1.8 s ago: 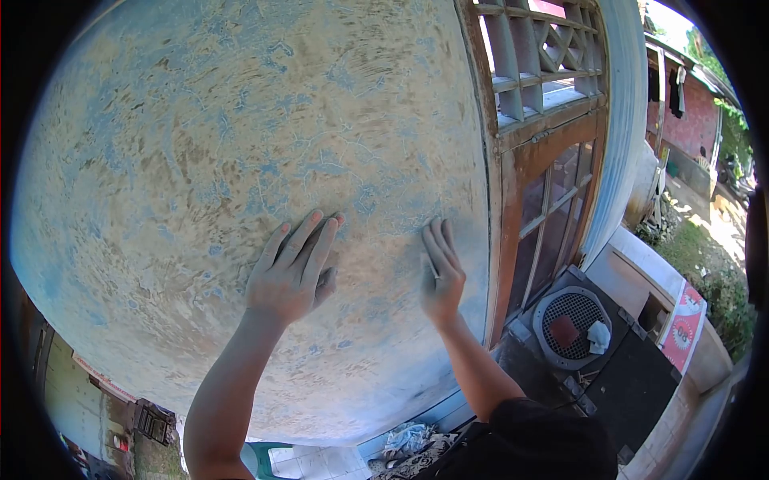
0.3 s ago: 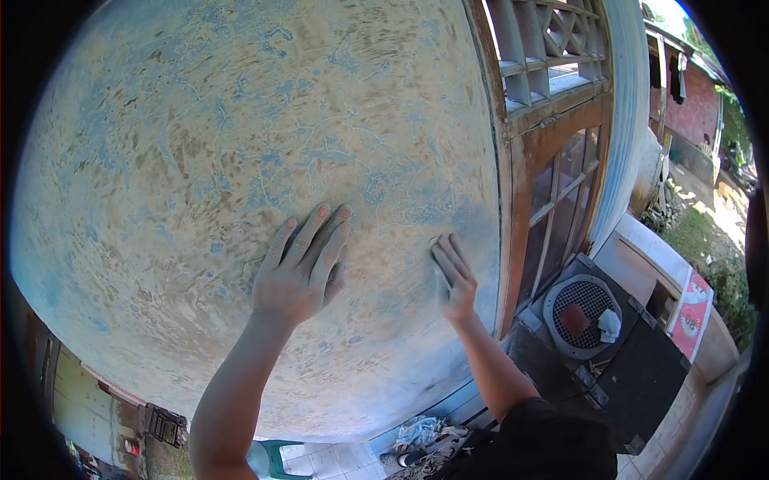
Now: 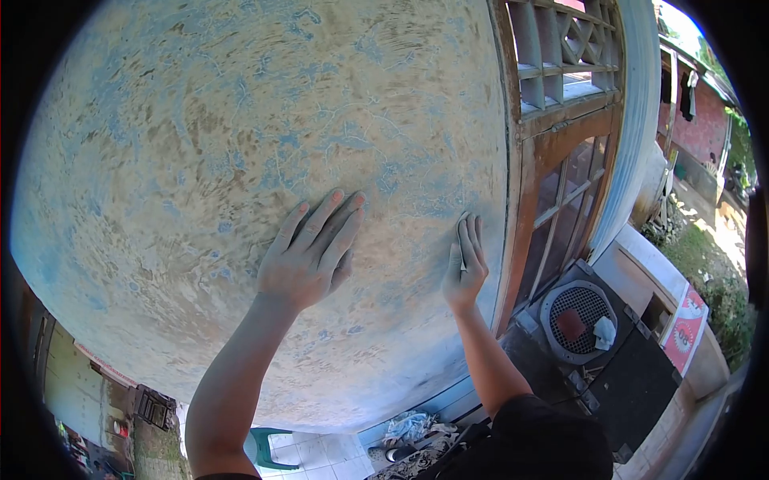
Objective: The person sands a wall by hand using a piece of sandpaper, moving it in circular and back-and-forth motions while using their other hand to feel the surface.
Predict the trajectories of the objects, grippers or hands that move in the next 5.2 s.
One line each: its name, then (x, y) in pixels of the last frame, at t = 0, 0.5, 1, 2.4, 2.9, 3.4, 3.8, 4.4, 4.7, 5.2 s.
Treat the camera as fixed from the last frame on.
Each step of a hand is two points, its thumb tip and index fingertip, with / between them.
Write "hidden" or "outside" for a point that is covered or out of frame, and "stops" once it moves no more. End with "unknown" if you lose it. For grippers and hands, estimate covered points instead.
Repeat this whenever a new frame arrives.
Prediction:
folded piece of sandpaper: (463, 250) (462, 245) (433, 235) (416, 217) (330, 231) (322, 237) (243, 282) (244, 285) (212, 285) (212, 308)
left hand: (345, 248)/(359, 209) (343, 247)/(360, 208) (341, 245)/(359, 209) (296, 260)/(302, 237) (191, 298)/(184, 276) (183, 306)/(179, 290) (180, 308)/(174, 287) (171, 316)/(160, 296) (174, 318)/(164, 295) (178, 329)/(164, 309)
right hand: (464, 237)/(468, 217) (459, 240)/(463, 218) (432, 239)/(431, 218) (414, 212)/(410, 186) (328, 226)/(326, 200) (317, 229)/(319, 202) (250, 267)/(240, 244) (242, 285)/(221, 271) (220, 273)/(204, 252) (218, 306)/(194, 299)

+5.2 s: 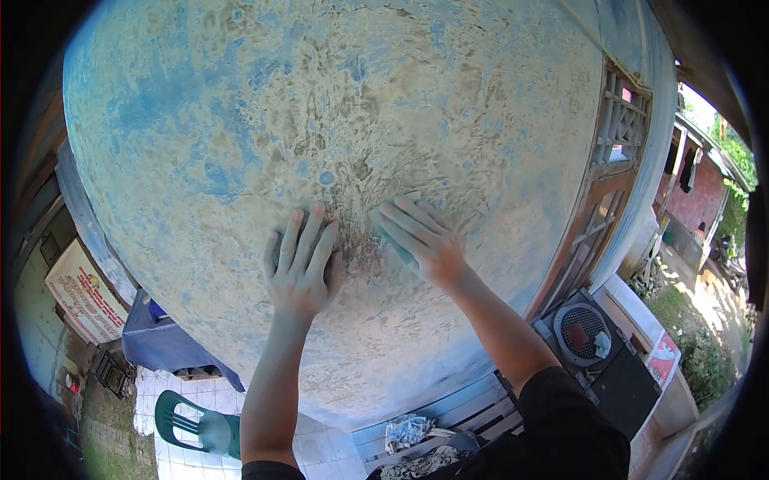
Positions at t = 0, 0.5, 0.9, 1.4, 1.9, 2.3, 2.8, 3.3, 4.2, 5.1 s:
folded piece of sandpaper: (398, 234) (370, 196) (348, 204) (393, 115) (374, 114) (390, 117) (350, 158) (327, 172) (332, 195) (326, 215)
left hand: (333, 252)/(329, 223) (305, 251)/(292, 217) (304, 251)/(289, 218) (301, 251)/(286, 220) (302, 253)/(287, 222) (300, 259)/(287, 230) (301, 257)/(287, 226) (295, 249)/(278, 217) stops
right hand: (397, 235)/(380, 220) (369, 199)/(350, 173) (353, 208)/(322, 192) (381, 138)/(359, 113) (374, 126)/(356, 92) (386, 126)/(370, 93) (369, 158)/(349, 131) (343, 179)/(319, 147) (343, 196)/(311, 177) (327, 225)/(299, 212)

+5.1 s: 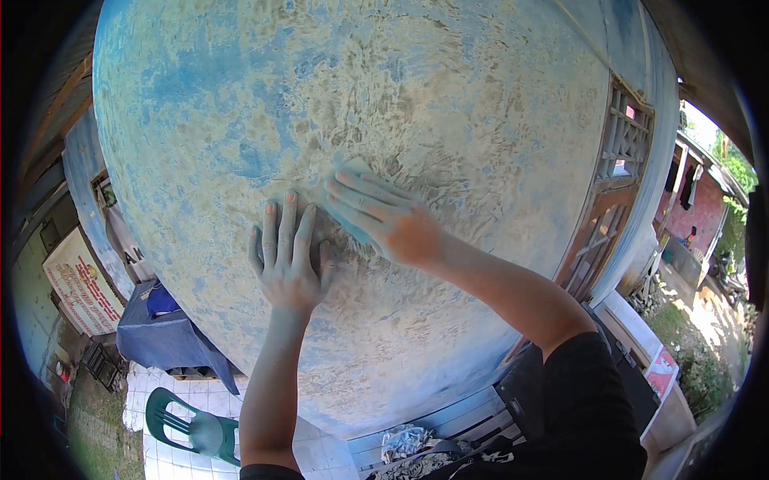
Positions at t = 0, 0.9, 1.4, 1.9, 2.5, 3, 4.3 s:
folded piece of sandpaper: (356, 206) (362, 186) (356, 211) (350, 210) (342, 220) (346, 234) (357, 189)
left hand: (319, 241)/(305, 207) (319, 241)/(308, 208) (318, 242)/(306, 209) (319, 244)/(308, 213) (316, 257)/(309, 231) (333, 237)/(313, 212) (346, 201)/(349, 157)
right hand: (355, 217)/(330, 201) (361, 201)/(343, 175) (361, 221)/(336, 205) (362, 220)/(331, 208) (350, 242)/(329, 220) (355, 212)/(341, 214) (407, 87)/(411, 56)

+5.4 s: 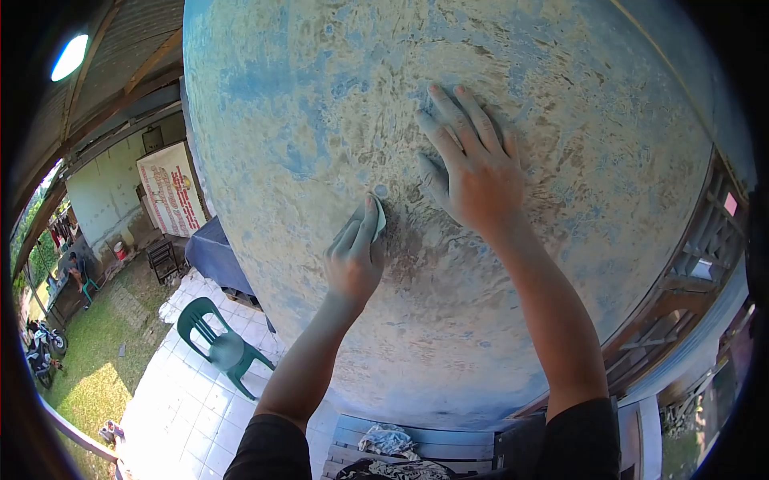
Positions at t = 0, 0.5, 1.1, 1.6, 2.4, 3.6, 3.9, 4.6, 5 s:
folded piece of sandpaper: (375, 220) (360, 193) (366, 204) (343, 166) (379, 214) (373, 184) (345, 174) (369, 222) (370, 221)
left hand: (368, 223)/(371, 198) (355, 199)/(354, 168) (359, 211)/(358, 177) (349, 179)/(345, 150) (374, 224)/(373, 193) (364, 200)/(358, 153) (351, 196)/(349, 155) (361, 225)/(366, 189) (359, 230)/(367, 193)
right hand: (426, 152)/(425, 119) (422, 164)/(425, 140) (423, 288)/(423, 264) (424, 290)/(423, 267) (455, 260)/(460, 229) (435, 124)/(438, 76) (411, 134)/(423, 86) (406, 156)/(415, 106) (408, 158)/(417, 113)

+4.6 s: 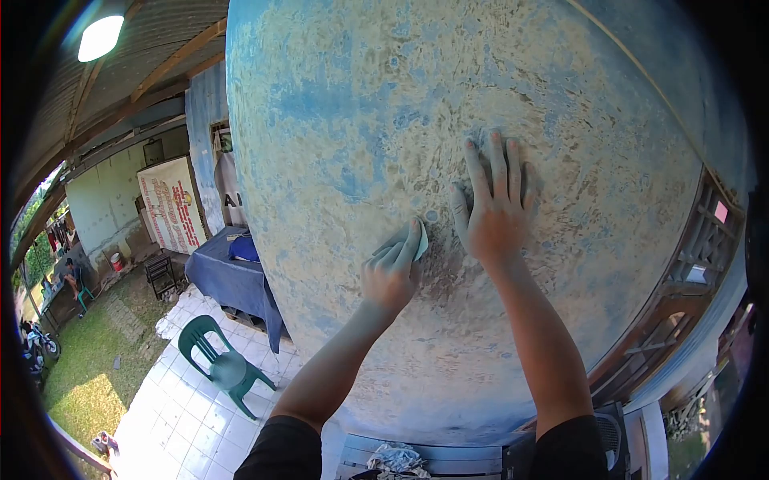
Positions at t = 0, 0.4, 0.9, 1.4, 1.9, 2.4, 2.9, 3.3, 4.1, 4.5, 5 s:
folded piece of sandpaper: (418, 244) (418, 243) (416, 238) (410, 218) (423, 203) (419, 214) (410, 232) (422, 214) (429, 202) (431, 213) (427, 206)
left hand: (409, 247)/(418, 214) (406, 251)/(418, 217) (402, 248)/(413, 214) (400, 232)/(410, 194) (409, 225)/(418, 183) (405, 232)/(415, 192) (394, 243)/(408, 208) (405, 234)/(420, 197) (416, 223)/(422, 191) stops
right hand: (458, 186)/(470, 143) (459, 187)/(470, 149) (459, 202)/(468, 165) (462, 212)/(468, 176) (462, 215)/(469, 182) (489, 191)/(498, 154) (484, 201)/(498, 165) (483, 205)/(495, 169) (480, 208)/(496, 175) (478, 210)/(492, 178) (481, 214)/(494, 183)

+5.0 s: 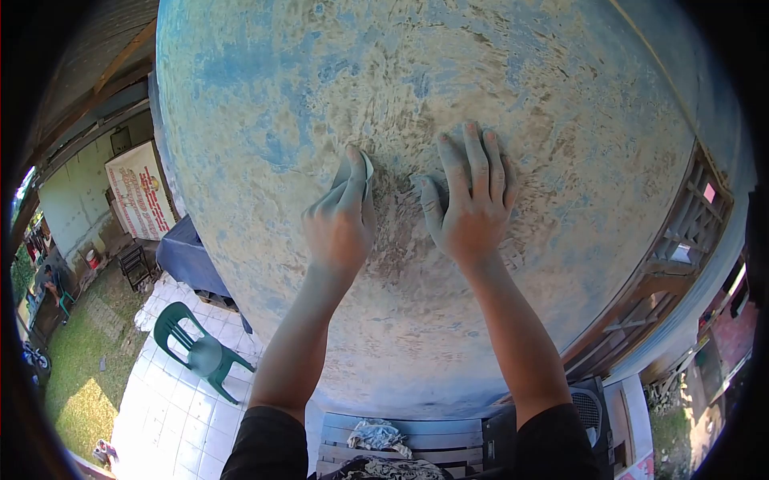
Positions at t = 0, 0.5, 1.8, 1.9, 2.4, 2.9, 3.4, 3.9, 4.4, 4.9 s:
folded piece of sandpaper: (365, 170) (362, 165) (351, 212) (357, 181) (357, 185) (358, 178) (406, 217) (514, 266) (578, 299) (583, 278)
left hand: (356, 193)/(355, 150) (347, 184)/(354, 144) (346, 215)/(343, 182) (351, 192)/(349, 157) (350, 196)/(351, 162) (348, 190)/(354, 154) (395, 227)/(419, 199) (520, 274)/(512, 258) (554, 289)/(545, 268) (549, 284)/(551, 277)
right hand: (429, 177)/(443, 139) (428, 176)/(442, 138) (435, 197)/(450, 164) (434, 198)/(449, 163) (435, 206)/(448, 174) (435, 209)/(449, 177) (455, 235)/(460, 205) (506, 295)/(505, 287) (579, 308)/(584, 290) (567, 284)/(576, 265)

